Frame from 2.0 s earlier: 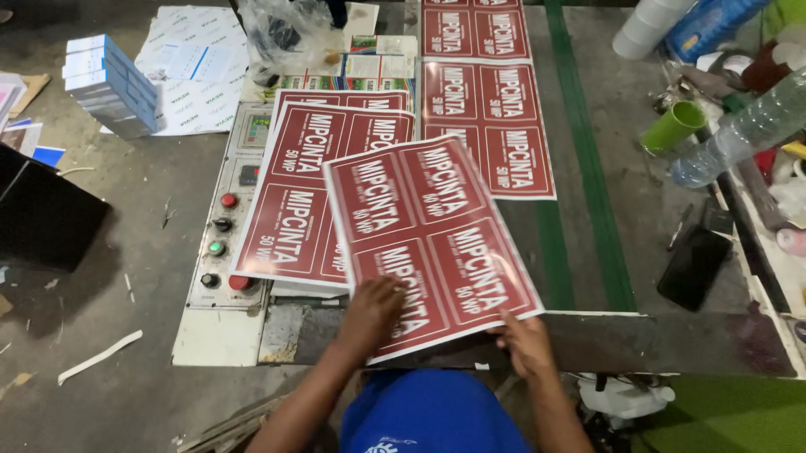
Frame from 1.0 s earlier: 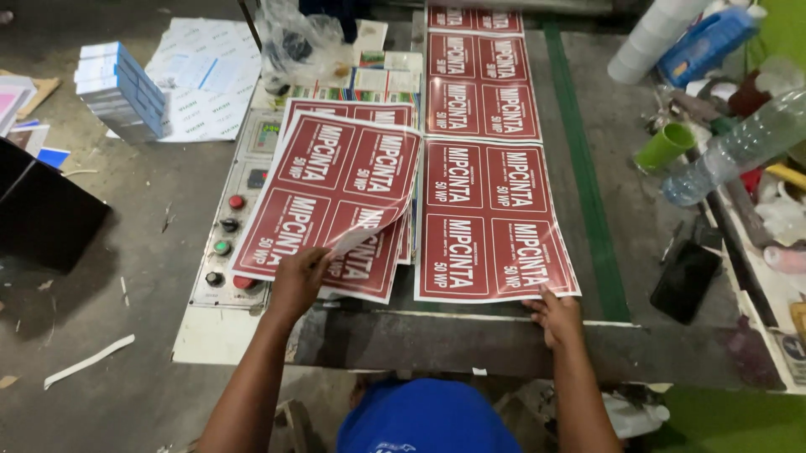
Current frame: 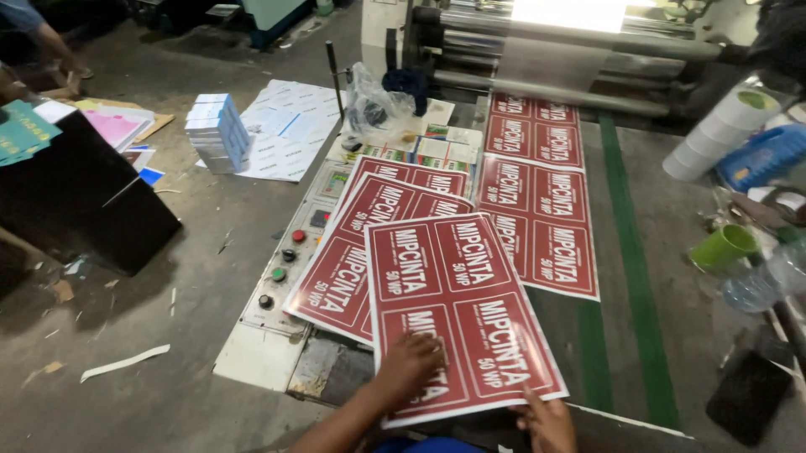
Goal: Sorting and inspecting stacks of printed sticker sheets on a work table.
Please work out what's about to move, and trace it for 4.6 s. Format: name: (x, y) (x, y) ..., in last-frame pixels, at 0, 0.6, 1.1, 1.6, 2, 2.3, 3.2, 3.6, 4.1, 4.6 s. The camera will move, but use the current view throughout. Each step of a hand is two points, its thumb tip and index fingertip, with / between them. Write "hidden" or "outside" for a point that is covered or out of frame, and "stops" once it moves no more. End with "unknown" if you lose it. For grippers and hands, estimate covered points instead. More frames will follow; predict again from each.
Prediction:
red MIPCINTA sticker sheet: (456, 308) (564, 331) (558, 285) (569, 138) stops
red MIPCINTA sticker sheet: (359, 252) (397, 244) (398, 250) (391, 240) (439, 274) (497, 291) (545, 290) (539, 253) (562, 203) (562, 203)
red MIPCINTA sticker sheet: hidden hidden hidden (406, 236) (406, 236) (406, 236) (433, 225) (425, 234) (461, 273) (535, 312)
left hand: (441, 375)/(443, 359) (391, 327)/(396, 314) (388, 311)/(386, 310) (376, 311)/(386, 298) (476, 391)/(477, 360) (425, 372)/(429, 335) (374, 300)/(375, 294) (374, 308)/(375, 301) (478, 383)/(481, 359) (421, 333)/(409, 295)
right hand: (524, 391)/(523, 381) (620, 452)/(619, 447) (587, 382)/(586, 376) (551, 372)/(547, 364) (483, 375)/(475, 367) (559, 394)/(559, 386) (615, 398)/(613, 396) (599, 347)/(592, 345) (490, 371)/(478, 368) (597, 419)/(595, 418)

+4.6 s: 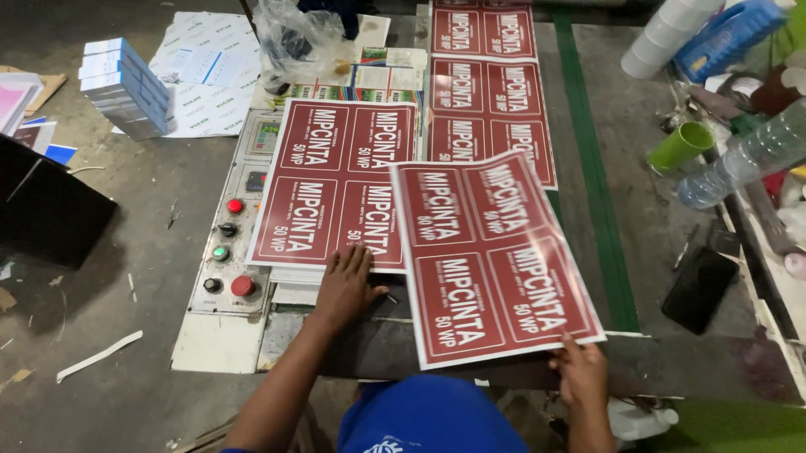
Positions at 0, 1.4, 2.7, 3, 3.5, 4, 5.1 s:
red MIPCINTA sticker sheet: (489, 254) (471, 69) (471, 69) (471, 69) (471, 69) (471, 69) hidden
red MIPCINTA sticker sheet: (335, 182) (399, 240) (500, 234) (480, 191) stops
red MIPCINTA sticker sheet: hidden (317, 177) (341, 184) (331, 191) (405, 246) (513, 259) (465, 58)
left hand: (385, 286)/(367, 250) (446, 328)/(449, 306) (352, 257)/(348, 253) (351, 269)/(351, 262) (428, 330)/(431, 313) (359, 276)/(362, 258) (338, 259)/(339, 249)
right hand: (565, 333)/(563, 331) (465, 311)/(457, 306) (558, 303)/(554, 302) (566, 304)/(560, 298) (479, 318)/(475, 312) (583, 349)/(582, 342) (549, 303)/(549, 296)

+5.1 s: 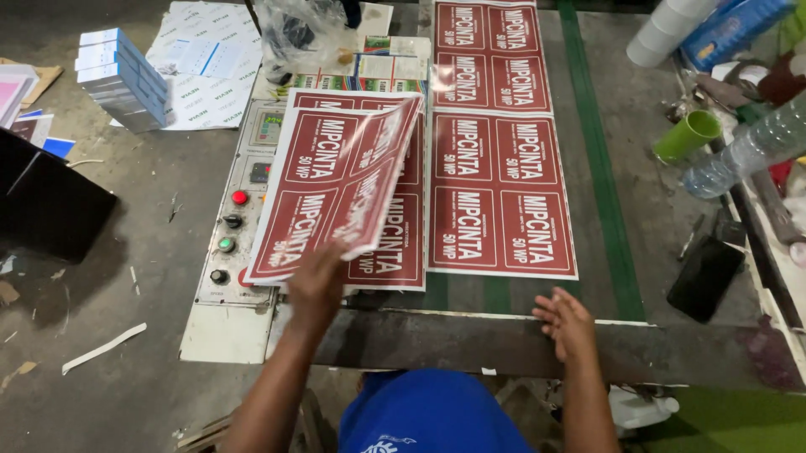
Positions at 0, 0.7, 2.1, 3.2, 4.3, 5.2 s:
red MIPCINTA sticker sheet: (338, 191) (430, 235) (474, 42) stops
red MIPCINTA sticker sheet: hidden (318, 198) (346, 216) (519, 267) (487, 2) (487, 2)
red MIPCINTA sticker sheet: hidden hidden hidden (340, 179) (338, 192) (486, 244)
left hand: (343, 255)/(345, 244) (414, 307)/(414, 287) (369, 273)/(367, 266) (373, 272)/(373, 253) (352, 252)/(352, 245) (398, 279)/(380, 246)
right hand: (553, 298)/(553, 290) (516, 306)/(511, 298) (562, 302)/(558, 295) (589, 344)/(587, 341) (564, 285)/(556, 283) (553, 325)/(553, 319)

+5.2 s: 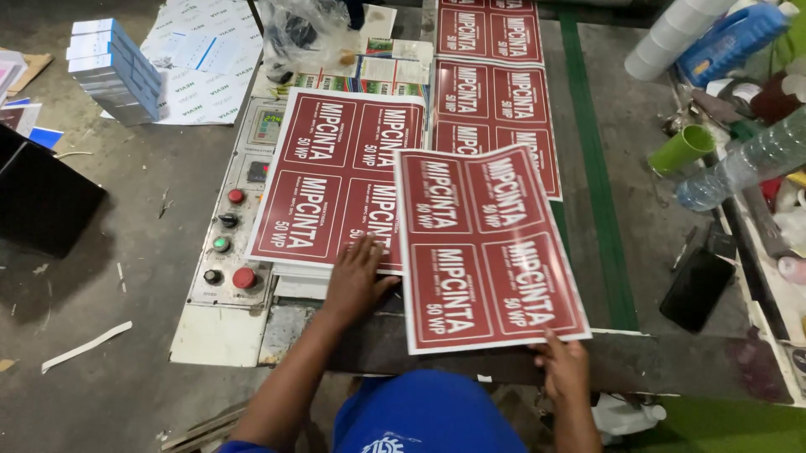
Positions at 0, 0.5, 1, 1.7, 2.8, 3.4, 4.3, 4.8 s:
red MIPCINTA sticker sheet: (485, 245) (531, 257) (526, 233) (503, 149) (518, 49) (518, 49) (518, 49) hidden
red MIPCINTA sticker sheet: (338, 176) (339, 178) (344, 178) (347, 177) (505, 219) (503, 179) (481, 96) (481, 96)
red MIPCINTA sticker sheet: hidden hidden hidden hidden (345, 178) (348, 179) (393, 228) (500, 234)
red MIPCINTA sticker sheet: hidden hidden hidden hidden hidden hidden (305, 162) (343, 179)
left hand: (395, 278)/(378, 244) (366, 250)/(362, 248) (360, 253)/(359, 245) (344, 236)/(344, 230) (396, 285)/(384, 247) (369, 268)/(365, 263) (442, 323)/(441, 305) (365, 274)/(368, 250)
right hand: (546, 328)/(545, 322) (584, 348)/(585, 345) (577, 322)/(578, 315) (541, 213)/(539, 211) (558, 301)/(557, 295) (544, 249)/(544, 241) (464, 305)/(455, 300) (570, 321)/(569, 319)

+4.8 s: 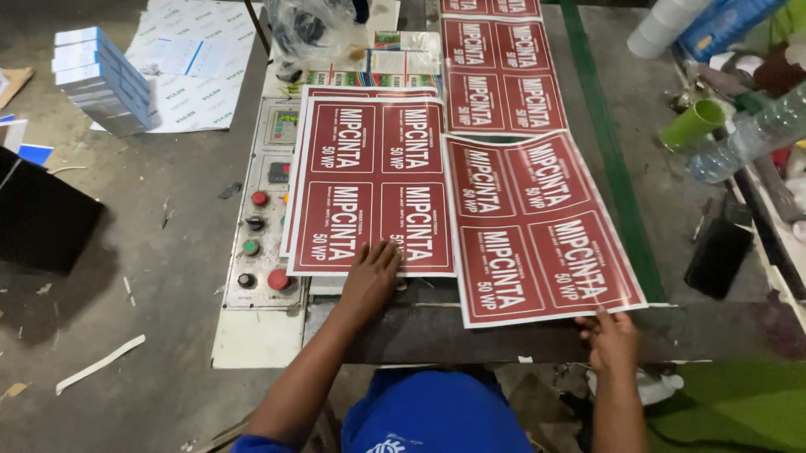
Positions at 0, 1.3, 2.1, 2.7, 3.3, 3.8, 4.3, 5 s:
red MIPCINTA sticker sheet: (535, 226) (720, 12) (720, 12) (720, 12) (720, 12) (720, 12) hidden hidden
red MIPCINTA sticker sheet: (374, 184) (462, 224) (581, 206) (577, 167) (672, 96) stops
red MIPCINTA sticker sheet: hidden (333, 195) (333, 195) (399, 194) (479, 215) (579, 223) (573, 208) (640, 84)
red MIPCINTA sticker sheet: hidden hidden hidden hidden (367, 216) (399, 201) (401, 192) (494, 221)
left hand: (397, 276)/(397, 251) (468, 305)/(475, 287) (414, 288)/(406, 260) (386, 263)/(386, 247) (491, 305)/(486, 283) (407, 295)/(399, 263) (393, 269)/(391, 260) (496, 307)/(498, 284)
right hand: (600, 305)/(598, 303) (487, 303)/(476, 296) (588, 290)/(583, 290) (568, 250)/(559, 250) (507, 284)/(497, 280) (609, 311)/(604, 305) (584, 288)/(580, 289) (503, 298)/(493, 288)

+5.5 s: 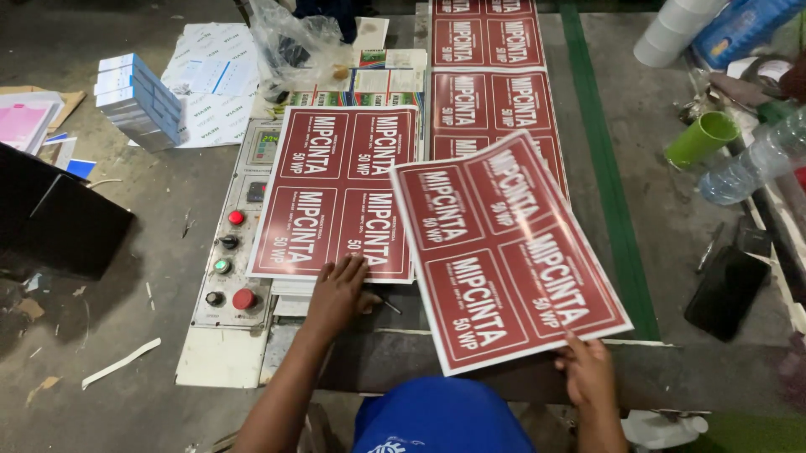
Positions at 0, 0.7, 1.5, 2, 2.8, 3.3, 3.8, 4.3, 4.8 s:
red MIPCINTA sticker sheet: (504, 249) (522, 257) (463, 180) (463, 180) (463, 180) (463, 180) (463, 180) (463, 180) hidden
red MIPCINTA sticker sheet: (338, 191) (343, 200) (338, 266) (424, 267) (504, 263) (481, 205) stops
red MIPCINTA sticker sheet: hidden hidden (289, 186) (289, 186) (334, 198) (321, 211) (384, 251) (496, 249) (517, 262)
red MIPCINTA sticker sheet: hidden hidden hidden hidden hidden (372, 240) (372, 240) (343, 223) (329, 213)
left hand: (376, 296)/(366, 263) (358, 271)/(353, 266) (426, 317)/(425, 309) (403, 282)/(399, 272) (356, 266)/(351, 264) (325, 254)/(323, 246) (460, 339)/(456, 319) (400, 318)/(387, 285) (339, 275)/(339, 265)
right hand: (569, 333)/(568, 330) (562, 346)/(557, 340) (479, 321)/(473, 310) (533, 317)/(528, 314) (574, 356)/(570, 352) (557, 301)/(554, 294) (469, 328)/(462, 331) (568, 330)/(567, 323) (583, 351)/(584, 345)

